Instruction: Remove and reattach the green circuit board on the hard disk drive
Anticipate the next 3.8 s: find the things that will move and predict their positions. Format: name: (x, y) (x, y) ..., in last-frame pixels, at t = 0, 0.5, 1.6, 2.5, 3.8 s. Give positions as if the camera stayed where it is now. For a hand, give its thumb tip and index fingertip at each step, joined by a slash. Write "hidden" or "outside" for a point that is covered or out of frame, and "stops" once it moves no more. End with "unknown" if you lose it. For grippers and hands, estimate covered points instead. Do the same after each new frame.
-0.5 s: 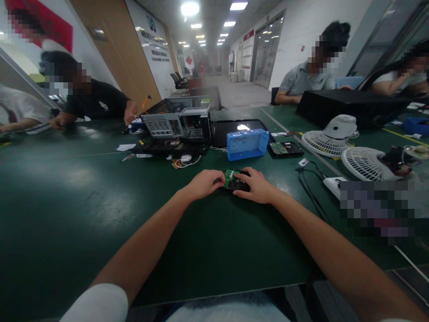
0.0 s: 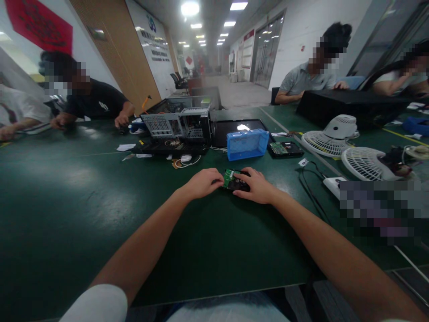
left hand: (222, 183)/(223, 184) (221, 183)/(221, 183) (220, 180)/(223, 180) (221, 183)/(222, 183) (216, 174)/(220, 169)

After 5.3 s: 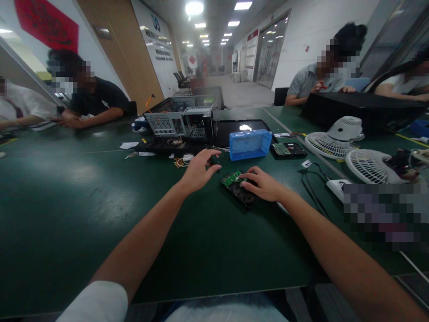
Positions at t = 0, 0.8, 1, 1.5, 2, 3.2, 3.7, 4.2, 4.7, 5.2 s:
left hand: (219, 166)/(222, 153) (226, 167)/(230, 158) (224, 164)/(229, 158) (218, 161)/(224, 154) (227, 166)/(226, 158) (220, 162)/(229, 155) (223, 161)/(225, 155) (225, 161)/(222, 156) (222, 159)/(225, 158) (217, 156)/(217, 155)
right hand: (243, 184)/(238, 178) (244, 182)/(238, 178) (245, 181)/(239, 178) (248, 178)/(243, 177) (246, 181)/(242, 179) (233, 194)/(241, 181) (242, 178)/(242, 178) (249, 174)/(246, 175) stops

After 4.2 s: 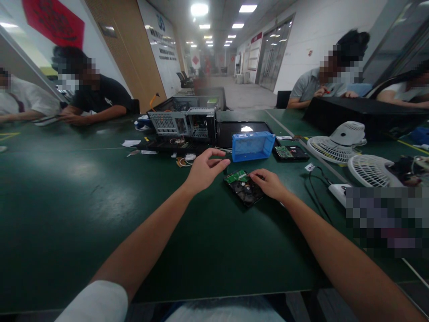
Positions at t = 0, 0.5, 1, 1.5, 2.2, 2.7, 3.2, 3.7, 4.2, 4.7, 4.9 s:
left hand: (229, 161)/(226, 157) (226, 159)/(229, 159) (221, 156)/(221, 156) (220, 158)/(224, 156) (219, 157)/(222, 157) (223, 155)/(227, 157) stops

